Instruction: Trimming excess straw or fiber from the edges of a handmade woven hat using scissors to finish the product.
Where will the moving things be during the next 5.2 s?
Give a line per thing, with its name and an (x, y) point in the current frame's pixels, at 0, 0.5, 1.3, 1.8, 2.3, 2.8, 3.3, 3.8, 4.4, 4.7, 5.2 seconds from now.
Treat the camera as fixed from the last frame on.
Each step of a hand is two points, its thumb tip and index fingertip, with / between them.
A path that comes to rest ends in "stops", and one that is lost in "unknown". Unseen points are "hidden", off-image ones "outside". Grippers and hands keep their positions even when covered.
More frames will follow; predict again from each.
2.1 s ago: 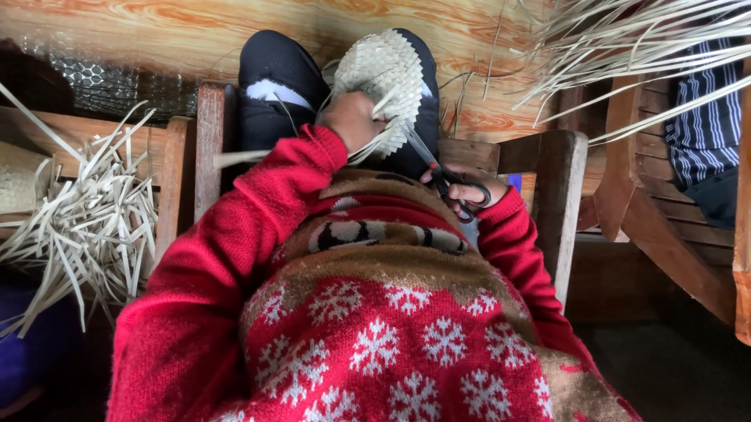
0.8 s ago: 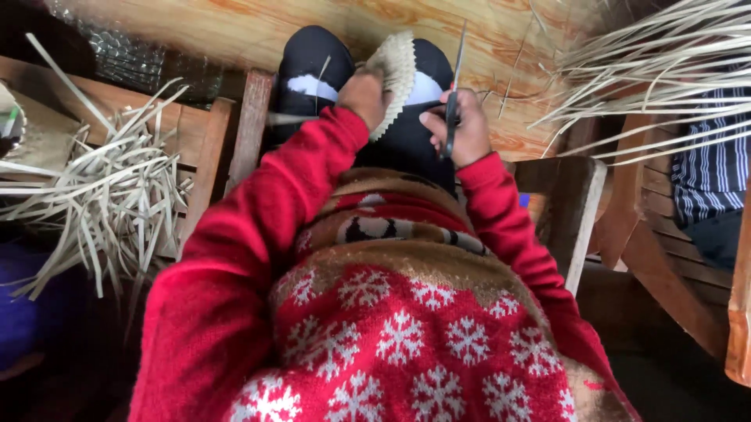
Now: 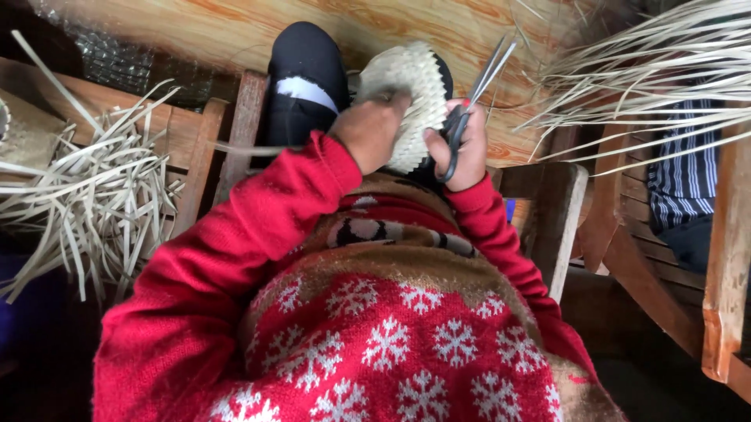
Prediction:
woven straw hat: (407, 100) (420, 101) (428, 96) (424, 97) (428, 99) (430, 108) (420, 106) stops
black-handled scissors: (464, 111) (458, 141) (473, 140) (450, 155) (442, 164) (498, 132) (472, 145) (474, 166) (463, 192) (453, 179) (447, 176)
left hand: (395, 121)/(401, 106) (394, 166)/(402, 138) (423, 141)/(420, 118) (428, 126)/(423, 119) (433, 130)/(426, 127) (431, 148)/(423, 143) (415, 159)/(414, 154) (436, 146)/(433, 154) (436, 161)/(431, 152) (436, 163)/(431, 151) (430, 155)/(425, 147)
right hand: (428, 132)/(452, 107) (429, 145)/(450, 128) (438, 145)/(464, 128) (430, 148)/(446, 138) (425, 158)/(438, 150) (448, 145)/(472, 130) (433, 159)/(460, 137) (445, 183)/(471, 144) (481, 226)/(448, 199) (467, 208)/(437, 186) (463, 201)/(435, 189)

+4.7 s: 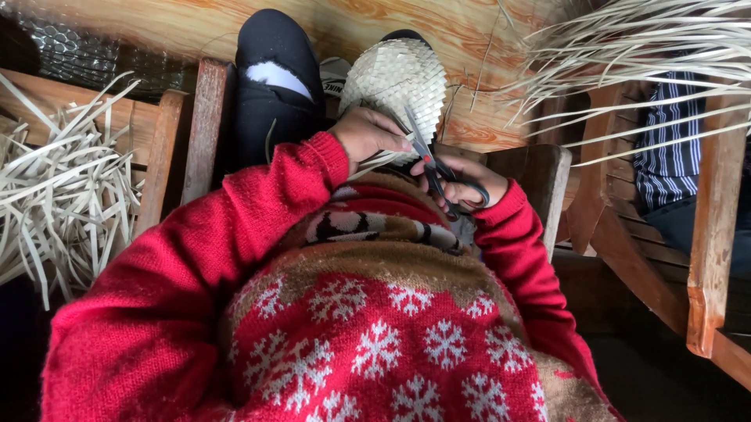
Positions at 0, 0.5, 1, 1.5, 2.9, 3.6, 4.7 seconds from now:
woven straw hat: (397, 91) (396, 94) (391, 94) (387, 89) (380, 92) (378, 86) (367, 83)
black-handled scissors: (432, 165) (426, 163) (450, 193) (441, 178) (445, 185) (432, 169) (430, 166)
left hand: (414, 149)/(408, 137) (408, 142)/(403, 133) (402, 147)/(403, 141) (396, 128)/(395, 127) (398, 136)/(394, 132) (396, 135)/(391, 128) (372, 117)/(372, 110)
right hand: (446, 194)/(416, 173) (441, 187)/(415, 176) (467, 216)/(441, 215) (464, 198)/(432, 190) (465, 205)/(436, 197) (457, 185)/(422, 180) (453, 184)/(419, 176)

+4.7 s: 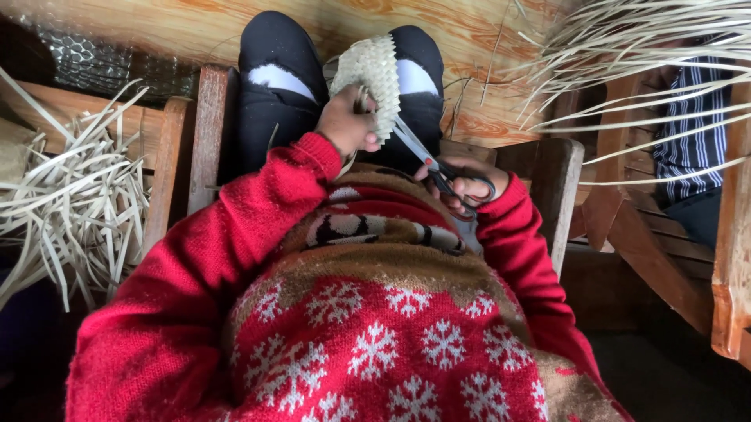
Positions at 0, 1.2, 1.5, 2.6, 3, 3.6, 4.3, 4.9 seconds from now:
woven straw hat: (370, 82) (361, 74) (359, 74) (352, 87) (352, 87) (341, 61) (404, 110) (506, 68)
black-handled scissors: (433, 165) (392, 136) (388, 134) (480, 170) (478, 171) (491, 184) hidden hidden
left hand: (374, 117)/(374, 110) (361, 113)/(357, 105) (361, 113)/(357, 105) unknown
right hand: (457, 183)/(423, 176) (405, 149)/(385, 154) (400, 148)/(383, 153) (472, 178)/(479, 151) (469, 187)/(486, 167) (484, 202)/(501, 181) (441, 125)/(451, 99) (469, 110)/(427, 104)

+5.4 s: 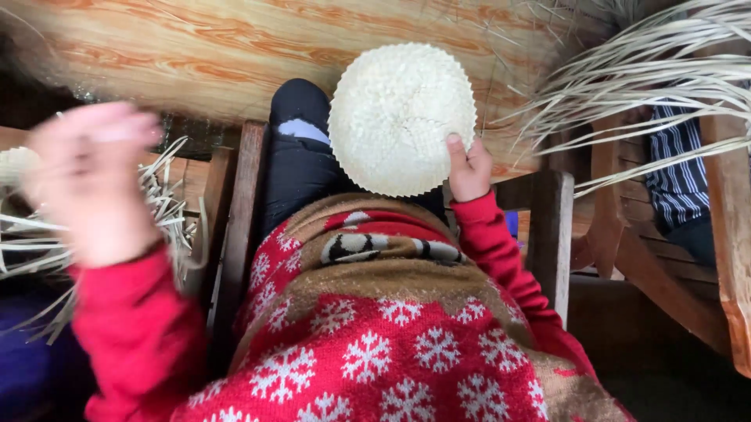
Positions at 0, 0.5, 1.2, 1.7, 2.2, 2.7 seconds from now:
woven straw hat: (401, 120) (385, 135) (390, 123) (454, 104) (395, 144) (321, 133)
left hand: (138, 119)/(113, 108) (338, 98)/(343, 98) (321, 111)/(331, 111) (304, 149)/(294, 133) (214, 140)/(208, 137) (140, 111)/(138, 108)
right hand: (454, 139)/(455, 127) (448, 139)/(444, 132) (441, 130)/(443, 113) (478, 136)/(486, 136) (437, 148)/(482, 101) (254, 257)/(239, 233)

